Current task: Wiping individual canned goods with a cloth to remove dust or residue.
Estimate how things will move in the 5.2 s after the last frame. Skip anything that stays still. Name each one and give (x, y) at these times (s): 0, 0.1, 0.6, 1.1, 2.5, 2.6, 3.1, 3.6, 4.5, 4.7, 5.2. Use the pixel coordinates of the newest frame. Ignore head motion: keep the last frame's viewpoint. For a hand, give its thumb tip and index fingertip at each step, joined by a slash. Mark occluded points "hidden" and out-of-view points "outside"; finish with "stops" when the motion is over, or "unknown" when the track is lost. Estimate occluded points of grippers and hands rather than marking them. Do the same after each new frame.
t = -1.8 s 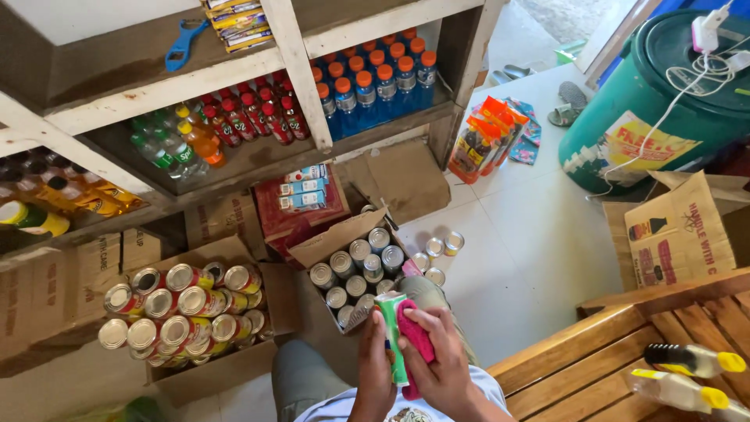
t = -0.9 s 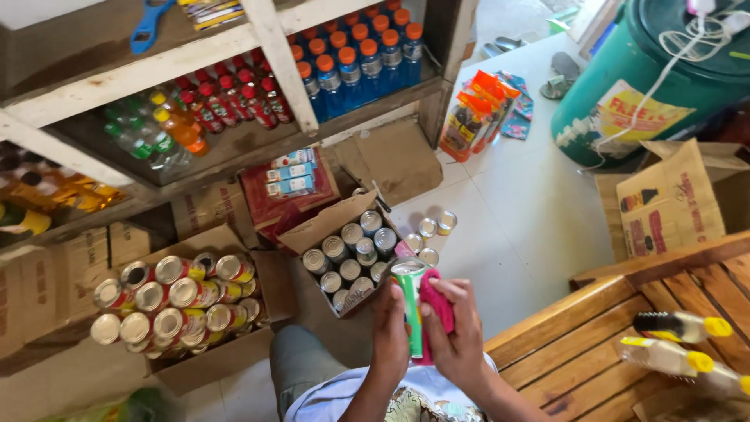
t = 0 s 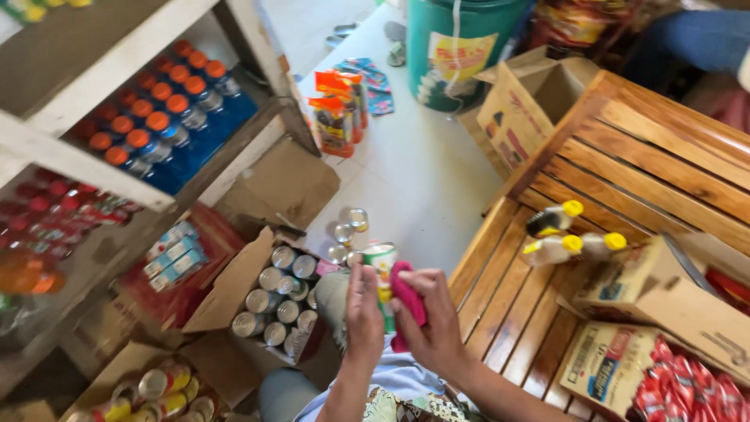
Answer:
green juice can: (381, 285) (385, 282) (404, 290) (429, 298) (301, 328) (324, 327) (332, 349) (335, 340) (375, 332) stops
pink cloth: (405, 299) (410, 302) (433, 303) (456, 286) (321, 345) (321, 313) (347, 353) (345, 342) (402, 345) (400, 342) (391, 331)
left hand: (367, 272)/(368, 248) (367, 273)/(376, 255) (388, 277)/(404, 267) (408, 273)/(427, 265) (289, 315)/(287, 286) (306, 318)/(311, 297) (323, 336)/(330, 312) (319, 336)/(336, 319) (364, 315)/(385, 311) (363, 317)/(385, 313) (362, 308)/(379, 313)
right hand: (394, 297)/(399, 274) (398, 303)/(405, 275) (423, 295)/(428, 276) (440, 284)/(445, 261) (312, 346)/(305, 318) (311, 323)/(306, 297) (338, 361)/(335, 330) (334, 359)/(333, 317) (394, 352)/(399, 321) (392, 350)/(395, 322) (380, 337)/(382, 307)

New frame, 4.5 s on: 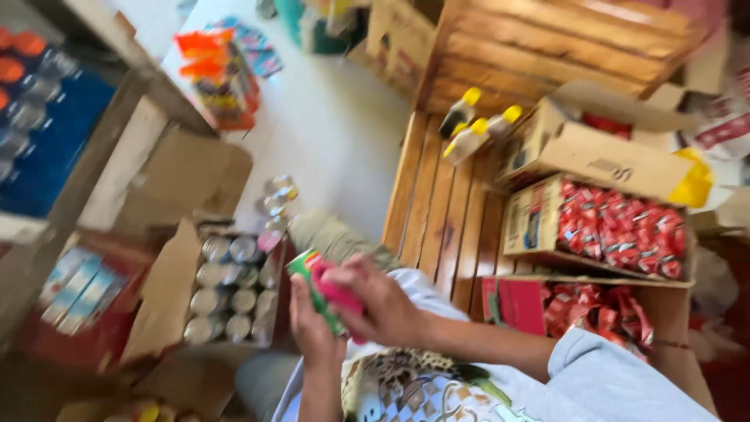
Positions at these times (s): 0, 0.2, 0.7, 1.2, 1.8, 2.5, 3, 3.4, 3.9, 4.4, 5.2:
green juice can: (316, 291) (318, 293) (314, 296) (290, 274) (328, 285) (330, 298) (324, 294) (310, 292) (289, 289) (288, 280) (320, 283)
pink cloth: (339, 293) (337, 291) (328, 284) (316, 297) (331, 266) (316, 254) (319, 258) (313, 281) (321, 297) (326, 291) (335, 260)
left hand: (299, 279)/(320, 268) (300, 282)/(322, 269) (291, 273)/(311, 272) (274, 264)/(286, 251) (308, 266)/(314, 263) (294, 284)/(324, 270) (291, 286)/(316, 279) (281, 279)/(292, 263) (250, 275)/(259, 257) (276, 264)/(278, 250) (305, 264)/(303, 241)
right hand: (334, 302)/(328, 271) (333, 301)/(326, 273) (319, 294)/(311, 264) (311, 304)/(302, 279) (323, 275)/(318, 251) (296, 250)/(295, 228) (301, 252)/(298, 231) (306, 291)/(297, 268) (310, 302)/(303, 281) (316, 292)/(310, 268) (321, 257)/(318, 233)

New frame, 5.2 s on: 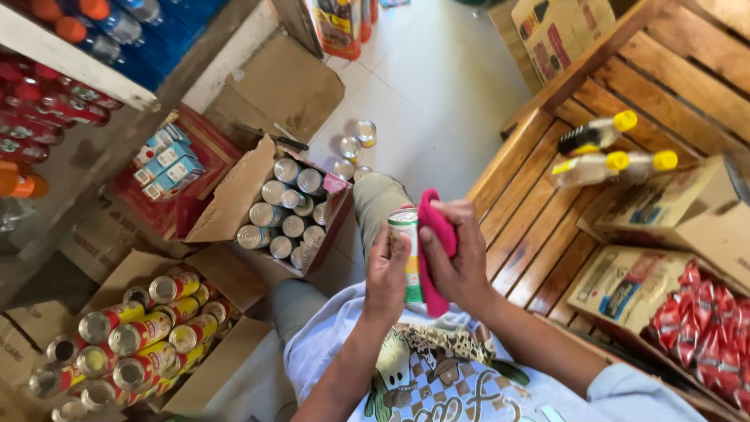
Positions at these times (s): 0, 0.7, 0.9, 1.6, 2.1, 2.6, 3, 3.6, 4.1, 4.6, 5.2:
green juice can: (408, 256) (408, 238) (425, 267) (396, 258) (356, 245) (379, 245) (387, 248) (386, 249) (390, 241) stops
pink cloth: (435, 241) (430, 259) (454, 247) (422, 255) (415, 287) (405, 292) (426, 271) (427, 273) (419, 277) (417, 295) (417, 288)
left hand: (403, 232)/(406, 208) (390, 221)/(404, 208) (426, 245)/(430, 224) (369, 232)/(393, 224) (324, 227)/(356, 225) (356, 229)/(380, 235) (372, 228)/(390, 234) (373, 231)/(390, 235) (371, 225)/(399, 231) (360, 223)/(392, 229) (365, 226)/(393, 232)
right hand: (422, 233)/(429, 208) (418, 256)/(427, 230) (440, 235)/(448, 212) (410, 248)/(416, 226) (403, 293)/(396, 260) (394, 291)/(395, 275) (410, 276)/(412, 264) (408, 277)/(412, 266) (409, 278)/(410, 265) (407, 289)/(402, 275) (405, 283)/(405, 273)

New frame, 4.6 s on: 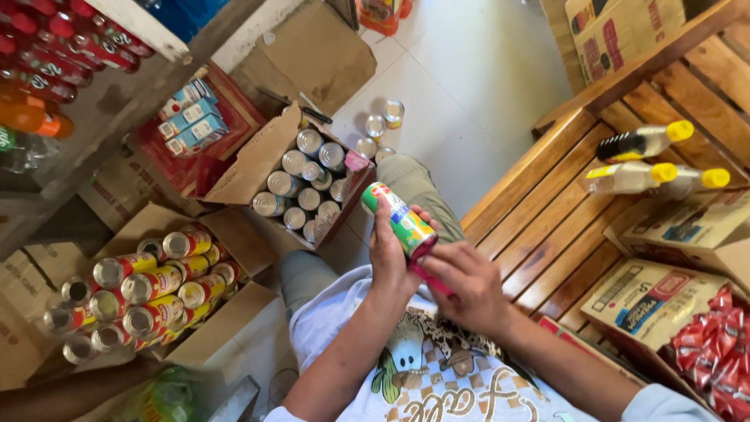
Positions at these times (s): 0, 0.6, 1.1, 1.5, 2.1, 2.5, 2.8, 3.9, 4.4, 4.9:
green juice can: (398, 220) (403, 223) (395, 218) (408, 221) (471, 239) (503, 234) (508, 239) (494, 228) (496, 226) (483, 221)
pink cloth: (431, 280) (432, 273) (445, 250) (473, 246) (524, 261) (549, 268) (555, 270) (531, 267) (537, 260) (531, 249)
left hand: (379, 200)/(410, 210) (383, 204)/(410, 214) (374, 198)/(402, 207) (403, 205)/(410, 205) (492, 252)/(493, 216) (521, 248)/(538, 223) (526, 250)/(542, 226) (517, 233)/(523, 212) (509, 232)/(523, 210) (497, 229)/(511, 204)
right hand: (422, 273)/(419, 258) (421, 267)/(421, 257) (438, 258)/(440, 240) (462, 239)/(464, 223) (516, 246)/(521, 228) (530, 260)/(540, 241) (537, 254)/(545, 245) (513, 249)/(523, 242) (516, 244)/(530, 237) (508, 244)/(518, 229)

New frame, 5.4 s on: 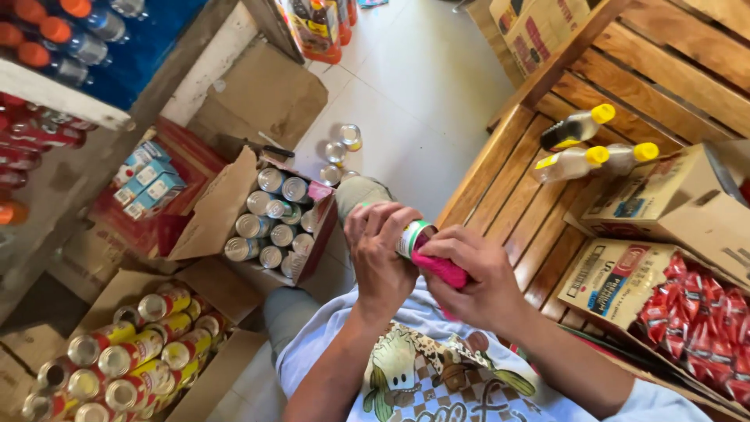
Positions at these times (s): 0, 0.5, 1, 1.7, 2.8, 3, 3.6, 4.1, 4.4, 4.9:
green juice can: (405, 236) (358, 259) (317, 300) (311, 304) (290, 325) (288, 327) (287, 323) (291, 320) (300, 317) (299, 308)
pink cloth: (441, 267) (391, 263) (348, 304) (327, 306) (341, 294) (324, 313) (324, 321) (327, 320) (329, 331) (316, 303)
left hand: (429, 237)/(425, 214) (379, 254)/(366, 235) (342, 289)/(319, 274) (331, 290)/(309, 280) (305, 308)/(284, 306) (311, 312)/(281, 305) (310, 311)/(280, 301) (303, 318)/(289, 294) (313, 314)/(296, 290) (318, 313)/(297, 284)
right hand: (427, 264)/(420, 250) (376, 272)/(367, 257) (329, 306)/(324, 302) (316, 312)/(299, 302) (324, 297)/(312, 288) (314, 324)/(295, 300) (320, 335)/(298, 315) (318, 317)/(308, 314) (317, 326)/(314, 329) (309, 312)/(297, 296)

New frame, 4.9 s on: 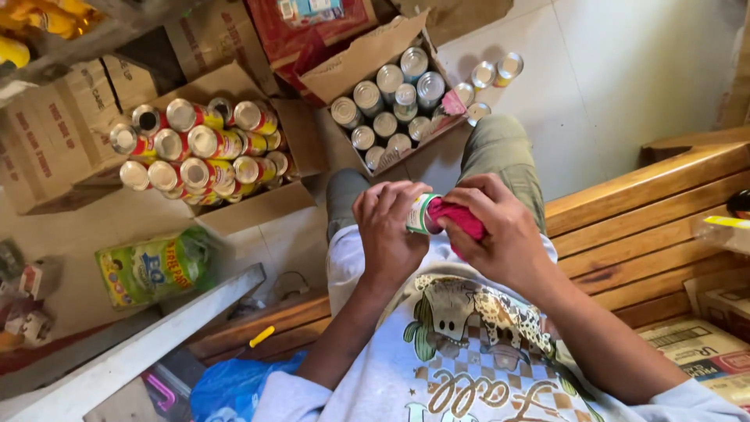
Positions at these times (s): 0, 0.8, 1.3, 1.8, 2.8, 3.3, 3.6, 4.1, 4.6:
pink cloth: (457, 219) (457, 244) (459, 231) (463, 222) (464, 239) (475, 245) (470, 238) (461, 247) (457, 232)
left hand: (425, 227)/(434, 190) (429, 226)/(440, 197) (437, 226)/(445, 198) (438, 225)/(445, 199) (440, 227)/(447, 201) (420, 218)/(422, 196) (433, 210)/(425, 191) (421, 217)/(428, 188) (419, 220)/(429, 188)
right hand: (443, 223)/(445, 201) (443, 239)/(440, 227) (446, 231)/(447, 217) (446, 225)/(449, 216) (445, 232)/(444, 223) (469, 219)/(456, 208) (445, 249)/(448, 210) (453, 223)/(452, 198) (447, 236)/(438, 215)

